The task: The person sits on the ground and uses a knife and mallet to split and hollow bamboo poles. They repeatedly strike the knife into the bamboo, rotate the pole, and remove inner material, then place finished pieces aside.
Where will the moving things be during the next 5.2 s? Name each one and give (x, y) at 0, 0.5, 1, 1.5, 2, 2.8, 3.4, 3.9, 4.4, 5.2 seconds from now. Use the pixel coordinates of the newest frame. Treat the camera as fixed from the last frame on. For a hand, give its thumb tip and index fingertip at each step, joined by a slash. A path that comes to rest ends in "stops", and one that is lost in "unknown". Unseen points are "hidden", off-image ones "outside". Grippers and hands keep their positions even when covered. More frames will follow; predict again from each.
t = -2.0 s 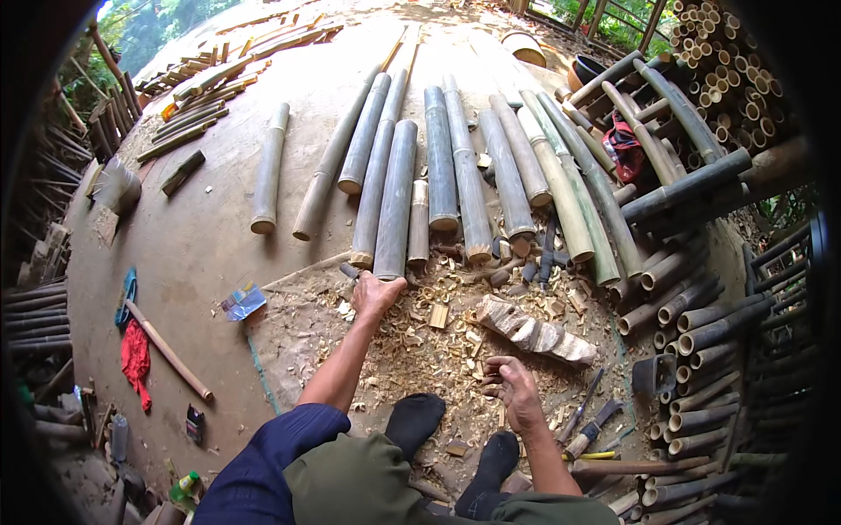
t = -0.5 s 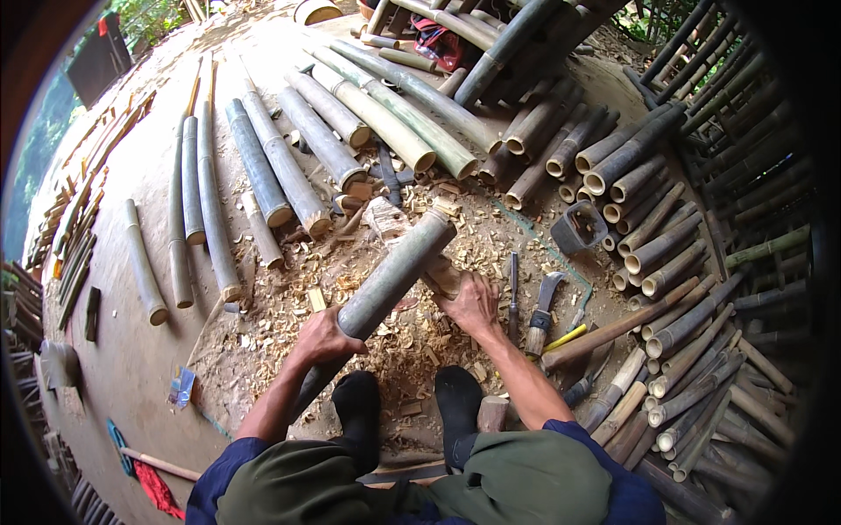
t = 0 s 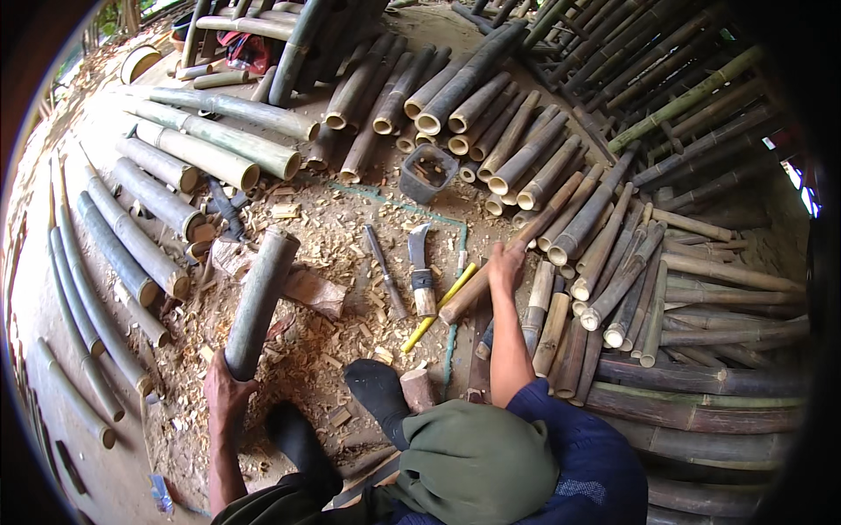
thick grey bamboo tube: (260, 304) (257, 303) (238, 311) (246, 343) (251, 347) stops
long brown notched split bamboo strip: (519, 244) (518, 251) (225, 357) (179, 324) (210, 337) (211, 354) (210, 373) (206, 387) (206, 390) (211, 383)
curved knife with wooden handle: (420, 273) (420, 273) (420, 273) (420, 273) (413, 260) (362, 302) (271, 400) (258, 407) (264, 405) (208, 510)
left hand: (252, 385)/(229, 361) (242, 377)/(208, 331) (258, 351)/(255, 319) (186, 394)/(167, 363) (212, 378)/(199, 346) (226, 378)/(205, 359) (222, 398)/(205, 386) (224, 403)/(201, 392) (225, 403)/(202, 393) (215, 429)/(192, 415)
right hand: (498, 242)/(515, 243) (523, 230)/(539, 232) (335, 359)/(300, 330) (295, 251)/(305, 220) (392, 242)/(408, 232) (375, 273)/(367, 268) (281, 383)/(272, 370) (265, 386)/(257, 375) (268, 386)/(265, 374) (192, 389)/(196, 386)

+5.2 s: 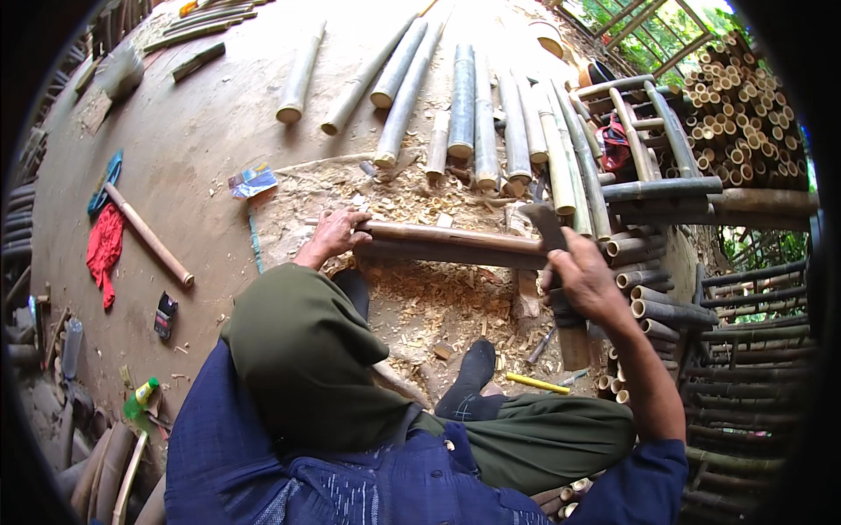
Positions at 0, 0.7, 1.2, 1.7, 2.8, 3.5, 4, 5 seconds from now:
long brown notched split bamboo strip: (440, 236) (429, 240) (424, 239) (425, 239) (428, 237) (435, 231) (449, 230) (328, 135)
curved knife with wooden handle: (561, 286) (376, 285) (370, 283) (371, 283) (363, 285) (457, 321) (432, 337) (499, 353)
left hand: (368, 244)/(368, 217) (354, 263)/(358, 223) (357, 261)/(358, 228) (353, 265)/(357, 226) (353, 265)/(355, 228) (366, 254)/(358, 226) (361, 258)/(359, 227) (299, 198)/(298, 197)
right hand: (555, 250)/(543, 249) (379, 265)/(388, 263) (375, 265)/(387, 263) (372, 264)/(384, 266) (368, 266)/(380, 263) (474, 300)/(468, 297) (439, 314)/(433, 312) (517, 334)/(511, 324)

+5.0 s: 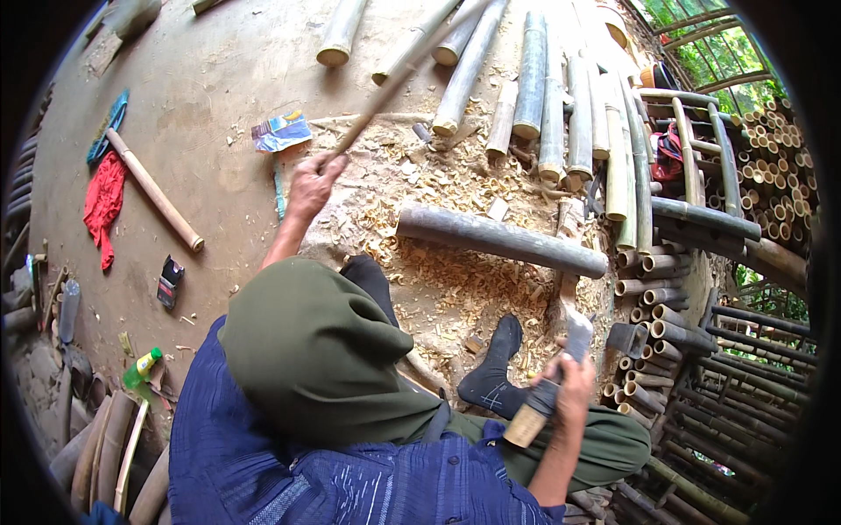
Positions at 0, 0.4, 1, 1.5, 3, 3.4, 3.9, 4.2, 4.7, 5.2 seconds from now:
long brown notched split bamboo strip: (390, 87) (335, 66) (422, 147) (406, 154) (522, 219) (516, 235) (504, 240) (505, 241) (520, 238) (516, 245)
curved knife with wooden handle: (552, 379) (615, 401) (447, 295) (439, 287) (640, 468) (576, 397) (532, 370) (528, 376) (541, 365) (544, 361)
left hand: (345, 156)/(343, 154) (362, 180)/(354, 175) (413, 215)/(405, 209) (412, 220)/(403, 211) (439, 230)/(446, 198) (440, 233)/(453, 208) (424, 238)/(438, 207) (427, 247)/(447, 200) (492, 241)/(494, 218) (490, 259)/(494, 227)
right hand: (566, 354)/(561, 340) (634, 381)/(632, 364) (444, 255)/(449, 256) (434, 247)/(441, 252) (661, 461)/(661, 446) (574, 394)/(566, 390) (535, 361)/(529, 362) (531, 366)/(526, 367) (547, 351)/(543, 349) (549, 346)/(544, 346)

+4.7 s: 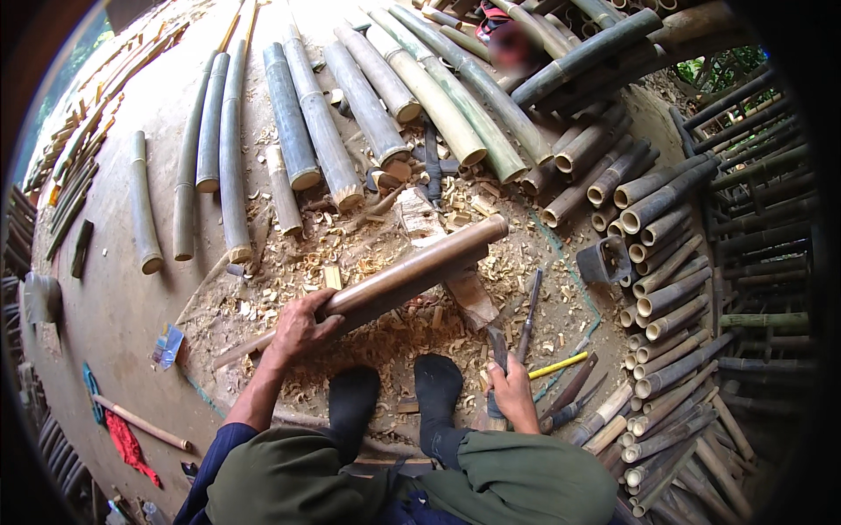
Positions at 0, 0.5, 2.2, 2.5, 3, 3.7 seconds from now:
long brown notched split bamboo strip: (371, 289) (373, 297) (358, 294) (359, 296) (354, 294) (324, 240)
curved knife with wooden handle: (497, 381) (494, 378) (462, 330) (472, 330) (535, 308) (521, 303)
left hand: (339, 320)/(332, 293) (353, 334)/(340, 299) (345, 322)/(333, 297) (346, 322)/(334, 298) (343, 318)/(333, 290) (309, 290)/(300, 272)
right hand: (492, 364)/(491, 361) (488, 361)/(488, 360) (447, 307)/(453, 299) (457, 316)/(463, 314) (532, 281)/(530, 284) (511, 290)/(525, 272)

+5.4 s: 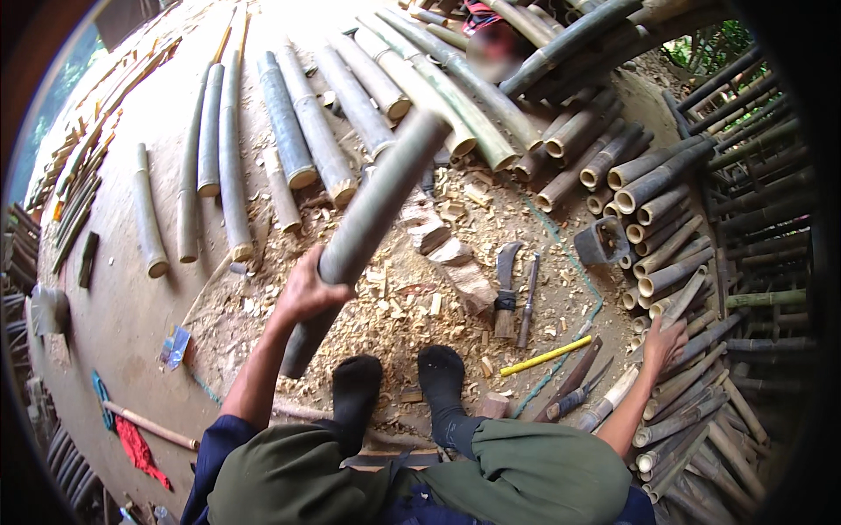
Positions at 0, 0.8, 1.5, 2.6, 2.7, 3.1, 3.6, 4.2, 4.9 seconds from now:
thick grey bamboo tube: (361, 234) (421, 315) (423, 325) (423, 325) (423, 325) (423, 325) (424, 316) (421, 232) (421, 232)
rough wooden block: (447, 252) (399, 242) (423, 226) stops
dark narrow hand saw: (452, 160) (452, 160) (452, 160) (452, 160) (452, 160) (452, 160) (452, 160) (452, 160) (497, 238)
left hand: (348, 295)/(331, 258) (429, 356)/(426, 330) (389, 341)/(394, 335) (270, 302)/(268, 270) (302, 270)/(307, 227) (368, 251)/(357, 208) (441, 294)/(426, 279) (387, 261)/(362, 231) (367, 255)/(360, 215)
right hand: (647, 314)/(671, 319) (464, 264)/(462, 228) (500, 390)/(516, 367) (553, 366)/(567, 369) (549, 375)/(563, 378) (519, 398)/(534, 402) (493, 415)/(507, 420) (490, 210)/(501, 214) (496, 253)/(490, 253)

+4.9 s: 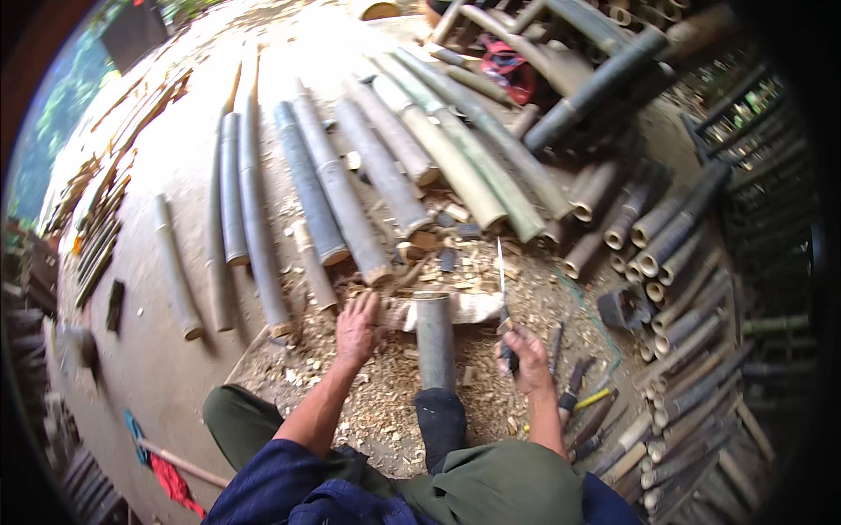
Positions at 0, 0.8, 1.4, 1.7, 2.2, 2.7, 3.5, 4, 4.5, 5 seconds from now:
dark narrow hand saw: (505, 315) (518, 362) (518, 362) (518, 362) (518, 362) (518, 362) (518, 362) (518, 362) (518, 362) (533, 363)
brown bamboo tube with a middle node: (598, 189) (598, 189) (598, 189) (598, 189) (606, 168) (637, 212) (618, 242) (528, 241) (331, 285) (306, 287)
left hand: (381, 331)/(370, 294) (523, 404)/(534, 343) (477, 358)/(483, 321) (474, 362)/(475, 329) (476, 367)/(476, 336) (478, 364)/(475, 335) (474, 362)/(474, 335) (517, 288)/(508, 276) (358, 309)/(345, 301) (316, 315)/(323, 296)
right hand: (504, 333)/(498, 330) (490, 358)/(444, 356) (591, 261)/(585, 267) (586, 226)/(597, 234) (593, 190)/(590, 198) (628, 244)/(616, 241) (571, 305)/(576, 300) (486, 388)/(500, 353) (506, 377)/(527, 370) (534, 367)/(537, 361)

